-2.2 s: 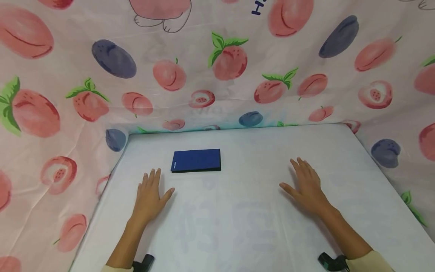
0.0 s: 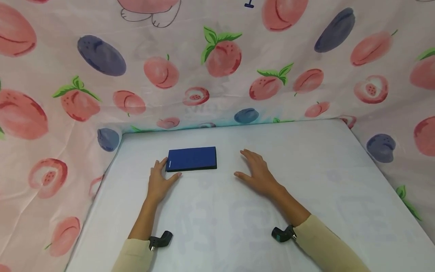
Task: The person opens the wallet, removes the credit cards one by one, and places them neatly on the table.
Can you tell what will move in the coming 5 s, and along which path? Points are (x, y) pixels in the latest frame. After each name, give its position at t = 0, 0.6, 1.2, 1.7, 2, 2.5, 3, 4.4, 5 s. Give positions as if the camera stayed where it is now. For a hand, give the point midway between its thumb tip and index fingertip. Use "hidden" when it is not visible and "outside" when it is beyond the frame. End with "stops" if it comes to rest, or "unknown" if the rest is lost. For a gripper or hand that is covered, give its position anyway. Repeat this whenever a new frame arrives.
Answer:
right hand: (238, 163) (230, 160) (220, 159) (214, 159) (213, 158) (212, 157) (212, 155) (213, 149) (215, 144)

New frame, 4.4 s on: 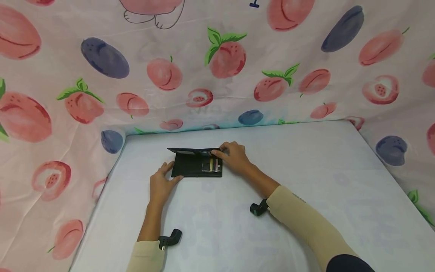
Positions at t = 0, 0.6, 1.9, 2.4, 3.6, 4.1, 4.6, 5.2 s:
right hand: (217, 151) (219, 145) (222, 143) (219, 144) (209, 164) stops

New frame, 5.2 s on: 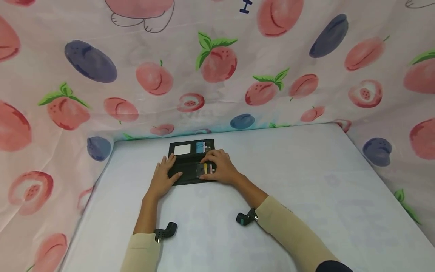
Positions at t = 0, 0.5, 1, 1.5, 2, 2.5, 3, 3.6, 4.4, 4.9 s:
black VIP card: (200, 170) (201, 169) (202, 169) (204, 168) (205, 169) (205, 168) (205, 168) (206, 168) (207, 167) (211, 162)
right hand: (202, 170) (202, 170) (203, 170) (204, 169) (207, 168) (208, 168) (206, 169) (206, 169) (210, 167) (216, 162)

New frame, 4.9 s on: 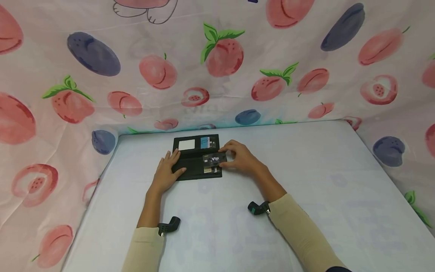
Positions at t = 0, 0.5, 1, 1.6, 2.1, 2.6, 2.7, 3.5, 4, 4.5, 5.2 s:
black VIP card: (215, 159) (219, 148) (222, 142) (228, 139) stops
right hand: (220, 158) (224, 149) (229, 142) (234, 140) (235, 143) (235, 144) (235, 143) (235, 142) (235, 142) (228, 144) (213, 158)

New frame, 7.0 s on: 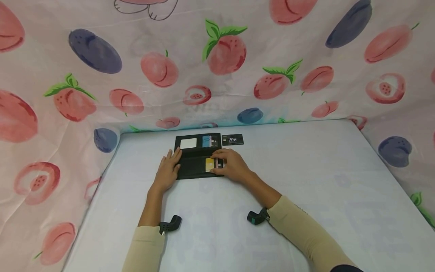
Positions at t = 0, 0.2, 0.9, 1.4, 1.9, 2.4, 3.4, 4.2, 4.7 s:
yellow card: (210, 165) (211, 165) (212, 164) (213, 164) (214, 164) (214, 165) (216, 163) (222, 157) (227, 152)
right hand: (211, 164) (212, 164) (215, 163) (215, 163) (214, 165) (214, 164) (220, 163) (226, 156) (231, 150)

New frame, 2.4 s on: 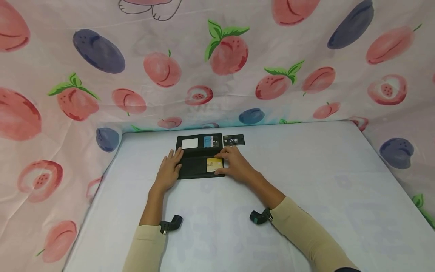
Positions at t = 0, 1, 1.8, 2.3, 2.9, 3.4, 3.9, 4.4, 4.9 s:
yellow card: (215, 165) (218, 163) (223, 157) (228, 152) (234, 147) (236, 145) (240, 143) (244, 141) (248, 139)
right hand: (215, 165) (221, 163) (227, 157) (232, 150) (238, 145) (241, 143) (244, 141) (249, 139) (253, 138)

